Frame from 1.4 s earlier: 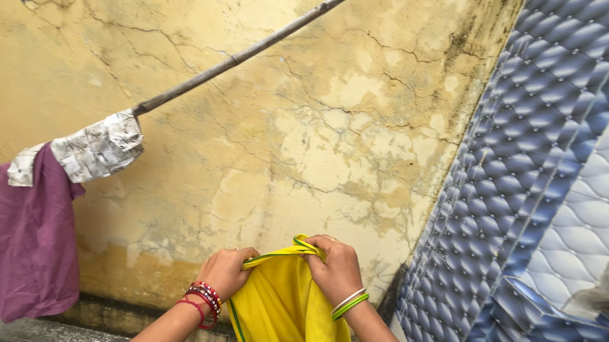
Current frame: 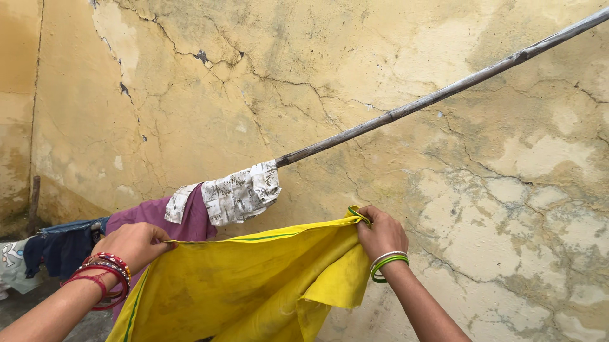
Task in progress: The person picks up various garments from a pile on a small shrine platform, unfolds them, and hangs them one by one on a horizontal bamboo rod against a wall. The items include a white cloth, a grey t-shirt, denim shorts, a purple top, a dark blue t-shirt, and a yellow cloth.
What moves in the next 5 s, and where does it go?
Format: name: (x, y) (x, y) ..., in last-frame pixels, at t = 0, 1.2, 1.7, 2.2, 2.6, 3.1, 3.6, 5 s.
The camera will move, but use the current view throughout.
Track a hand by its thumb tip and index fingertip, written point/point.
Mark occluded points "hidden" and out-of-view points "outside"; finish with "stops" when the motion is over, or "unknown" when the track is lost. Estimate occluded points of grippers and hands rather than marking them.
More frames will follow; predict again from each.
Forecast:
yellow garment with green trim: (249, 280) (332, 147) (342, 145) (346, 168) (344, 174) (329, 174) (346, 172) (372, 155)
left hand: (169, 247)/(166, 244) (288, 134)/(287, 94) (302, 127)/(304, 97) (314, 126)/(318, 134) (327, 151)/(326, 151) (315, 148)/(318, 138) (358, 145)/(365, 119) (392, 119)/(404, 90)
right hand: (361, 222)/(359, 214) (372, 116)/(410, 77) (379, 108)/(407, 74) (380, 102)/(393, 105) (368, 121)/(375, 115) (359, 139)/(379, 114) (389, 144)/(398, 145) (412, 143)/(419, 148)

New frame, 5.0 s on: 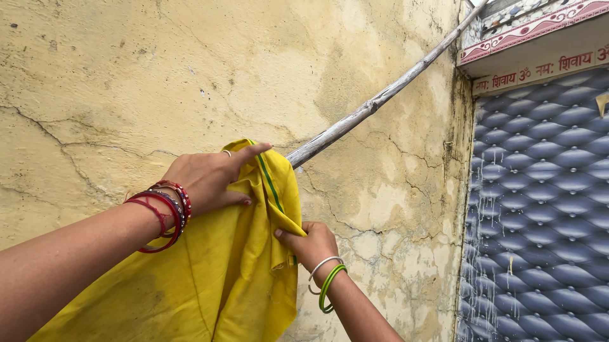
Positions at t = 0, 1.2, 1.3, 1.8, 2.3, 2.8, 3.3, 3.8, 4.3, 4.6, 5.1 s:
yellow garment with green trim: (214, 271) (247, 247) (248, 253) (217, 301) (196, 296) hidden hidden hidden hidden hidden hidden
left hand: (246, 201)/(259, 150) (260, 156)/(265, 166) (273, 171)/(272, 184) (298, 224)/(305, 188) outside outside outside outside unknown
right hand: (278, 233)/(285, 237) (280, 144)/(291, 150) (280, 152)/(289, 150) (294, 255)/(307, 228) outside outside outside outside unknown

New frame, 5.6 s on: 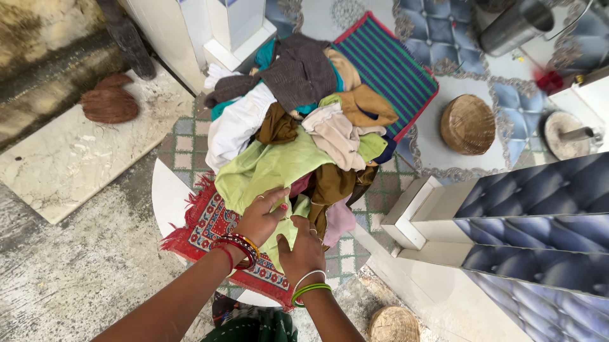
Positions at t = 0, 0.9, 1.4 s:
light green garment: (268, 181) (192, 262) (9, 167)
left hand: (285, 210)/(288, 191) (199, 166)/(230, 126) unknown
right hand: (280, 236)/(293, 217) (208, 189)/(239, 182) unknown

